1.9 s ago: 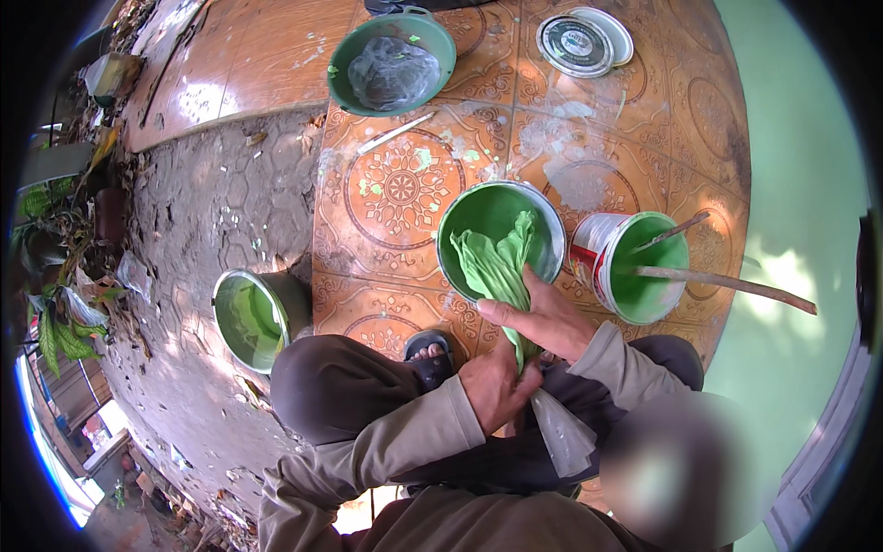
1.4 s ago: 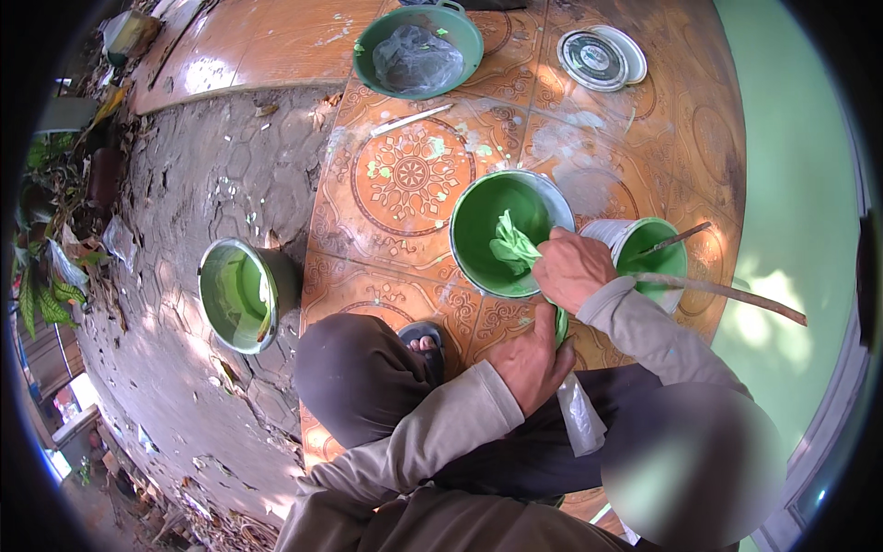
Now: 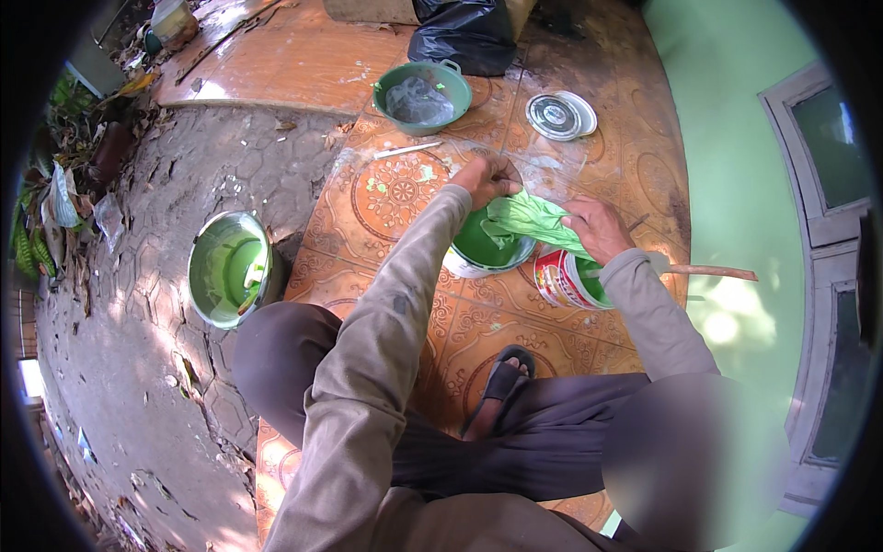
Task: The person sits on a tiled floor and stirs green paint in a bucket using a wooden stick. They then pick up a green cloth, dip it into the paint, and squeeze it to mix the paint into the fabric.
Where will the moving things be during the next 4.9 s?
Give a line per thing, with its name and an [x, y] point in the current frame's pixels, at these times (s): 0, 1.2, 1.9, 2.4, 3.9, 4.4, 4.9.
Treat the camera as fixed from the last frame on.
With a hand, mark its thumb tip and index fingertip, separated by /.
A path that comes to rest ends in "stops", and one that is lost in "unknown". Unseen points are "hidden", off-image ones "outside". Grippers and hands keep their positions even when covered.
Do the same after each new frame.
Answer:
left hand: [518, 190]/[518, 184] [524, 173]/[521, 170] [533, 180]/[530, 175] [522, 190]/[517, 185] [527, 207]/[520, 190] [530, 206]/[528, 191] [518, 205]/[521, 193]
right hand: [566, 222]/[559, 212] [570, 215]/[564, 172] [535, 199]/[543, 191] [535, 190]/[542, 192] [541, 187]/[555, 193] [545, 188]/[562, 194] [548, 204]/[549, 198]

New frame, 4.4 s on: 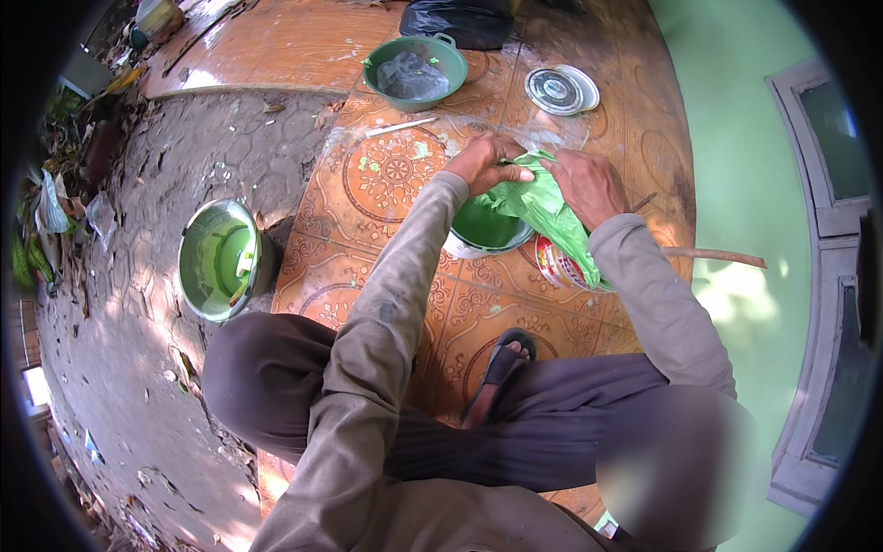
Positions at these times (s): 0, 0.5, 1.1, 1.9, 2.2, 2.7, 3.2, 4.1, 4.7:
plastic bag coated with green paint: [544, 206] [542, 212] [540, 211] [555, 208] [547, 205] [549, 234] [541, 222] [527, 215] [523, 212]
left hand: [527, 183]/[524, 167] [514, 182]/[518, 169] [498, 183]/[502, 168] [500, 193]/[501, 170] [541, 242]/[553, 246] [540, 217]/[560, 208] [534, 215]/[549, 210] [535, 209]/[545, 204] [540, 201]/[566, 207]
right hand: [544, 163]/[562, 169] [547, 181]/[547, 174] [553, 181]/[554, 177] [564, 174]/[572, 177] [560, 178]/[552, 165] [571, 233]/[542, 213] [565, 245]/[549, 227] [561, 242]/[566, 215] [560, 233]/[559, 217]

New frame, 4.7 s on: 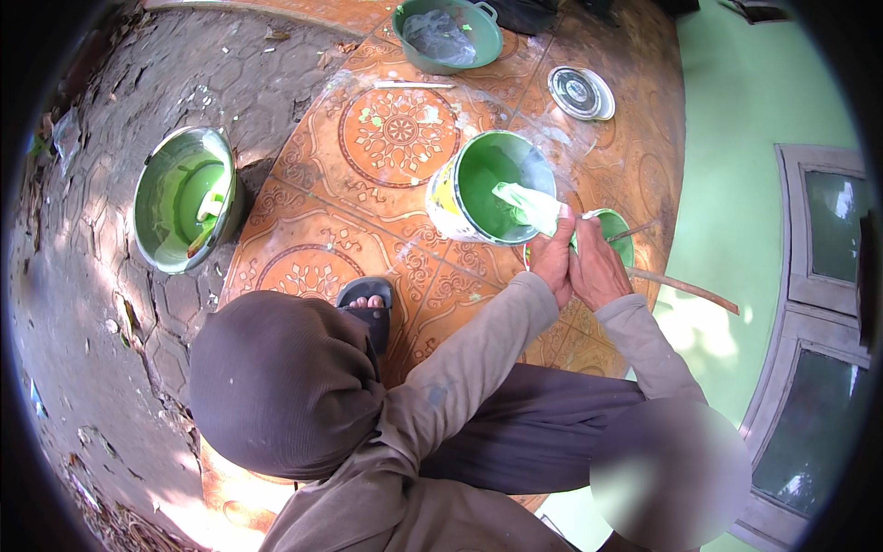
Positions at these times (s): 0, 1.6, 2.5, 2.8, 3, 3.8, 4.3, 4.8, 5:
plastic bag coated with green paint: [542, 211] [539, 194] [568, 241] [561, 223] [544, 198] [569, 267] [574, 253] [563, 236] [537, 199]
left hand: [565, 206]/[586, 218] [558, 180]/[575, 196] [557, 190]/[565, 200] [560, 192]/[570, 202] [568, 196]/[575, 206] [588, 212]/[573, 190] [576, 211]/[585, 199] [553, 198]/[564, 199] [556, 202]/[566, 198]
right hand: [575, 242]/[577, 226] [578, 244]/[589, 219] [582, 281]/[594, 275] [563, 242]/[573, 215] [565, 257]/[569, 238] [571, 204]/[574, 207] [582, 206]/[587, 205] [569, 236]/[578, 229] [566, 223]/[576, 219]

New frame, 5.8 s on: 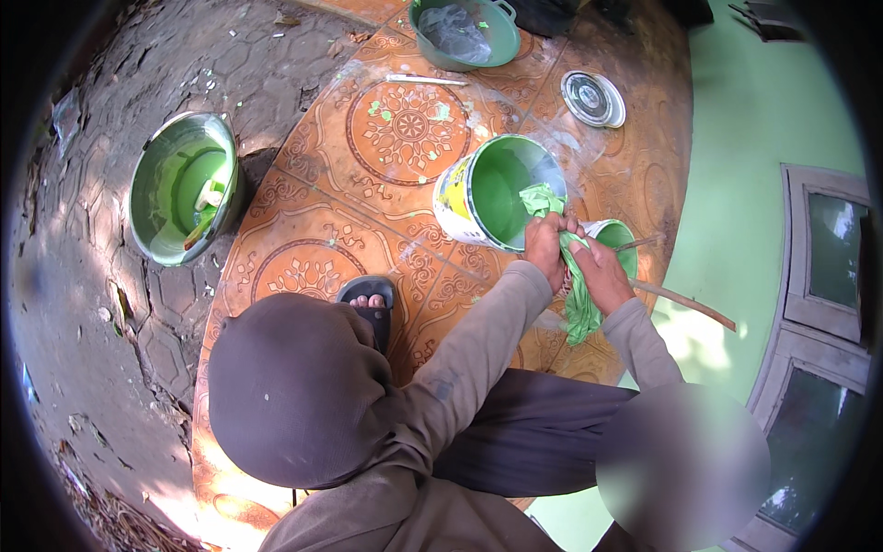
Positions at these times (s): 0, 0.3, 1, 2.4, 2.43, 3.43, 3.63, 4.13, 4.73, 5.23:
left hand: [565, 220]/[568, 212] [545, 195]/[565, 212] [548, 208]/[554, 216] [555, 215]/[560, 217] [559, 215]/[565, 217] [550, 216]/[565, 215] [552, 217]/[562, 214] [554, 208]/[571, 211] stops
right hand: [574, 246]/[571, 238] [578, 242]/[568, 246] [578, 247]/[565, 258] [582, 247]/[580, 244] [586, 241]/[584, 235] [560, 213]/[558, 216] [559, 212]/[559, 216] [563, 201]/[555, 188] [557, 204]/[554, 207] [561, 199]/[562, 197]

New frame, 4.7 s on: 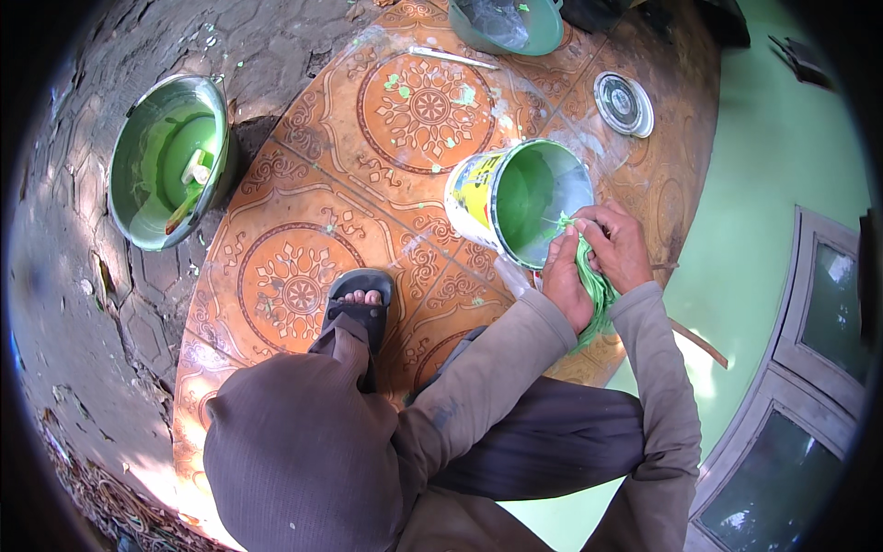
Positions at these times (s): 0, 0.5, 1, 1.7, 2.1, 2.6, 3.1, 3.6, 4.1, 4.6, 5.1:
plastic bag coated with green paint: [592, 279] [594, 272] [585, 274] [578, 263] [574, 254] [593, 255] [597, 264] [604, 248] [604, 229] [611, 216] [611, 200]
left hand: [572, 229]/[582, 227] [578, 225]/[592, 222] [571, 229]/[579, 226] [574, 245]/[569, 246] [555, 220]/[553, 223] [558, 215]/[553, 214] [568, 221]/[563, 211] [572, 228]/[565, 217] [569, 266]/[534, 230] [614, 143]/[610, 135] [602, 91]/[594, 90]
right hand: [583, 223]/[578, 224] [587, 216]/[588, 213] [598, 279]/[604, 259] [601, 228]/[602, 232] [592, 284]/[585, 269] [623, 291]/[615, 293] [610, 292]/[604, 271] [642, 265]/[634, 251] [644, 233]/[633, 211] [641, 230]/[634, 209] [628, 253]/[636, 233]

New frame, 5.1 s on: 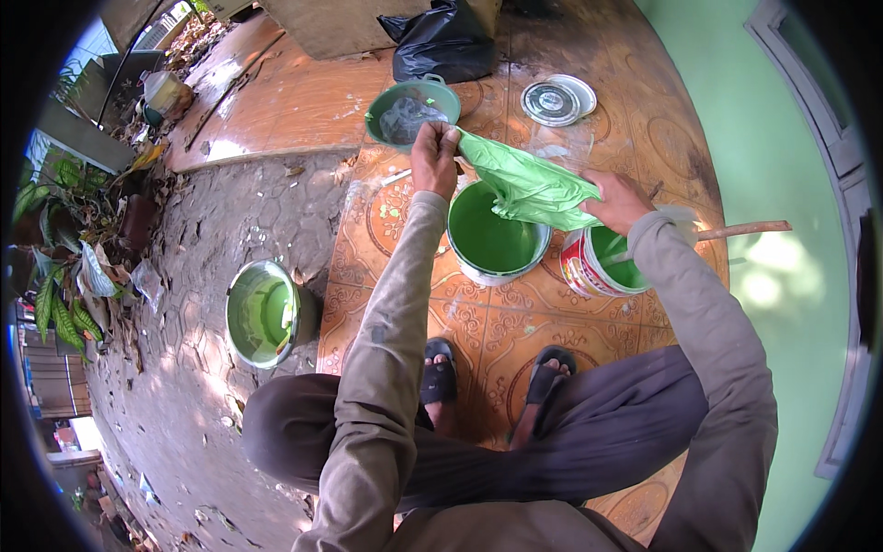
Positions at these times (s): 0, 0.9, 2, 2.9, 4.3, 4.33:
plastic bag coated with green paint: [533, 186] [551, 215] [553, 212] [557, 217] stops
left hand: [460, 131]/[458, 135] [526, 153]/[525, 148] [527, 188]/[519, 177] [531, 188]/[519, 176] [525, 190]/[517, 185] [524, 191]/[517, 185]
right hand: [585, 211]/[584, 191] [536, 160]/[544, 156] [555, 155]/[563, 152] [556, 162]/[564, 158] stops

